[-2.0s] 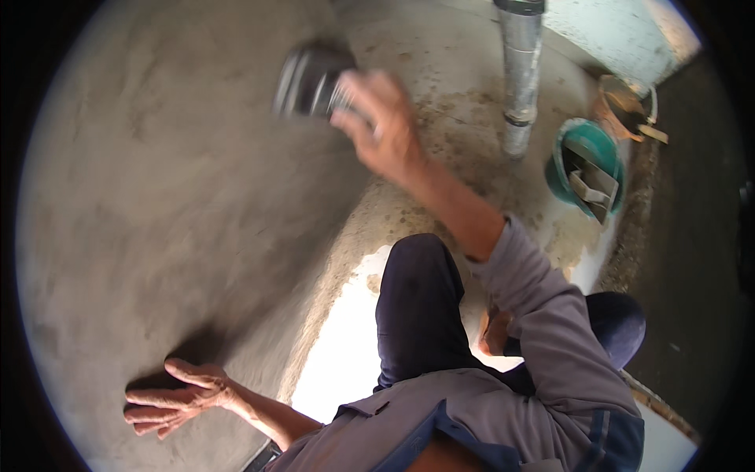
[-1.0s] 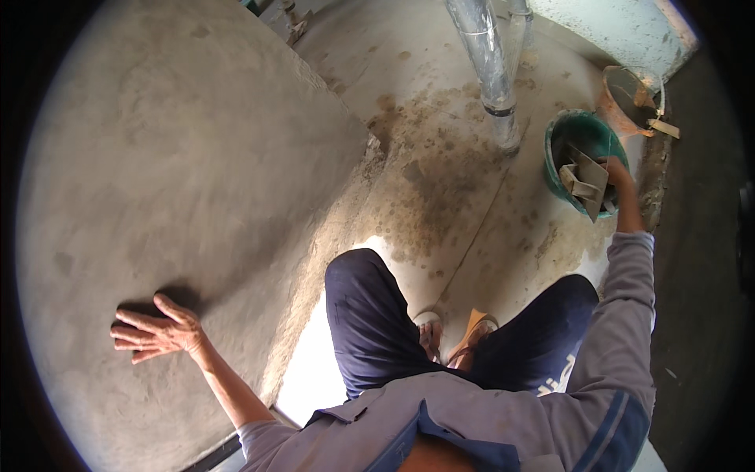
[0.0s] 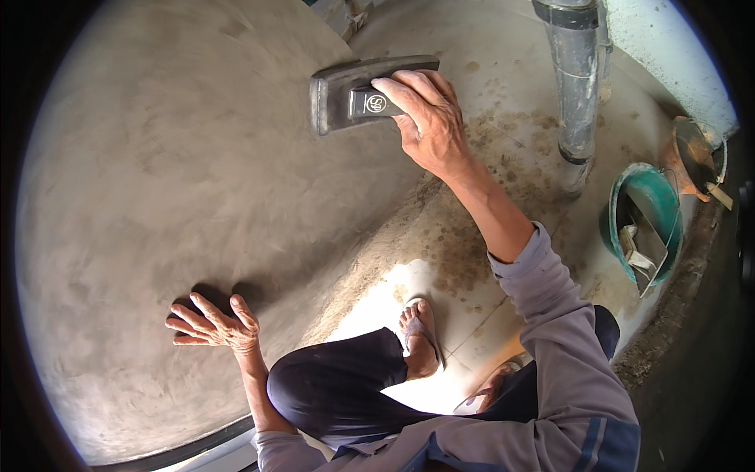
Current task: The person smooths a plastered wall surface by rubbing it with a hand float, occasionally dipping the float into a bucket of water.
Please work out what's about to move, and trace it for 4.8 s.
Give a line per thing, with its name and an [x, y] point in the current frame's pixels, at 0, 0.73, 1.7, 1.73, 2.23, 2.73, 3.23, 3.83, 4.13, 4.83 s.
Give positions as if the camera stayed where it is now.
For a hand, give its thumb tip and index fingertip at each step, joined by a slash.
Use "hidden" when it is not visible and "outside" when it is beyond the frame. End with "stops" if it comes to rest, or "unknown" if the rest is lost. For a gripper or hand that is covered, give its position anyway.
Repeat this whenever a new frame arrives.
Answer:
black hand float: [368, 94] [376, 201] [339, 125] [349, 159] [377, 194] [355, 168] [327, 121] [339, 174] [316, 184] [377, 172]
right hand: [395, 115]/[375, 89] [390, 200]/[371, 192] [373, 139]/[344, 130] [378, 167]/[351, 159] [389, 203]/[370, 201] [375, 182]/[355, 172] [356, 148]/[342, 117] [351, 204]/[344, 179] [334, 200]/[306, 177] [375, 182]/[378, 157]

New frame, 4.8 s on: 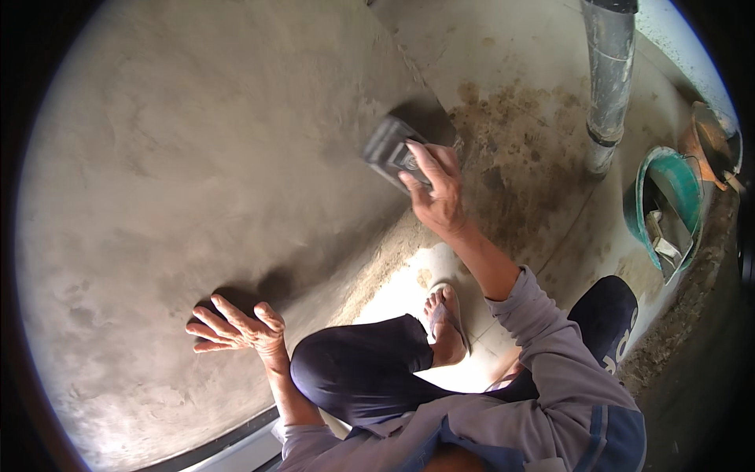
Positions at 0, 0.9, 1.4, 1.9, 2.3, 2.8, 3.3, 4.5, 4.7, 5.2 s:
black hand float: [403, 156] [405, 134] outside outside [439, 154] [417, 172] [727, 286] [709, 169] [707, 170] [704, 175]
green plastic bucket: [664, 209] [664, 209] [664, 209] [664, 209] [664, 209] [664, 209] [664, 209] [664, 209] [664, 206] [649, 199]
left hand: [260, 305]/[206, 293] [261, 303]/[214, 295] [265, 300]/[222, 288] [266, 298]/[228, 284] [263, 298]/[225, 284] [256, 290]/[216, 278] [248, 293]/[204, 278] [638, 252]/[632, 249] [636, 242]/[631, 244] [606, 209]/[607, 194]
right hand: [401, 166]/[404, 140] [403, 142]/[406, 108] outside unknown

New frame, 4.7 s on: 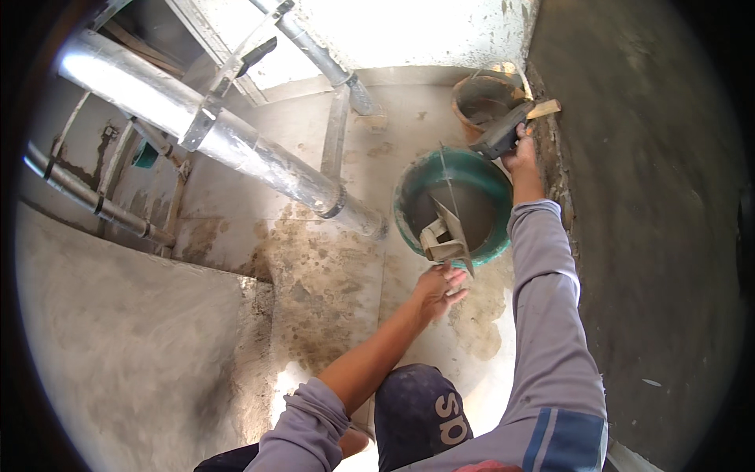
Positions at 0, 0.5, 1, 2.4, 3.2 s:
black hand float: [503, 131] [501, 139] [503, 146] [515, 381] [497, 316]
green plastic bucket: [453, 209] [437, 215] [405, 284] [394, 357] [452, 164]
orange bucket with rope handle: [487, 105] [485, 115] [488, 120] [506, 290] [506, 290]
left hand: [448, 261]/[453, 264] [399, 256]/[397, 243] [360, 328]/[365, 316] [370, 293]/[372, 306] [461, 71]/[451, 99]
right hand: [521, 121]/[511, 121] [520, 129]/[509, 129] [519, 132]/[509, 132] [529, 385]/[528, 368] [514, 301]/[505, 286]

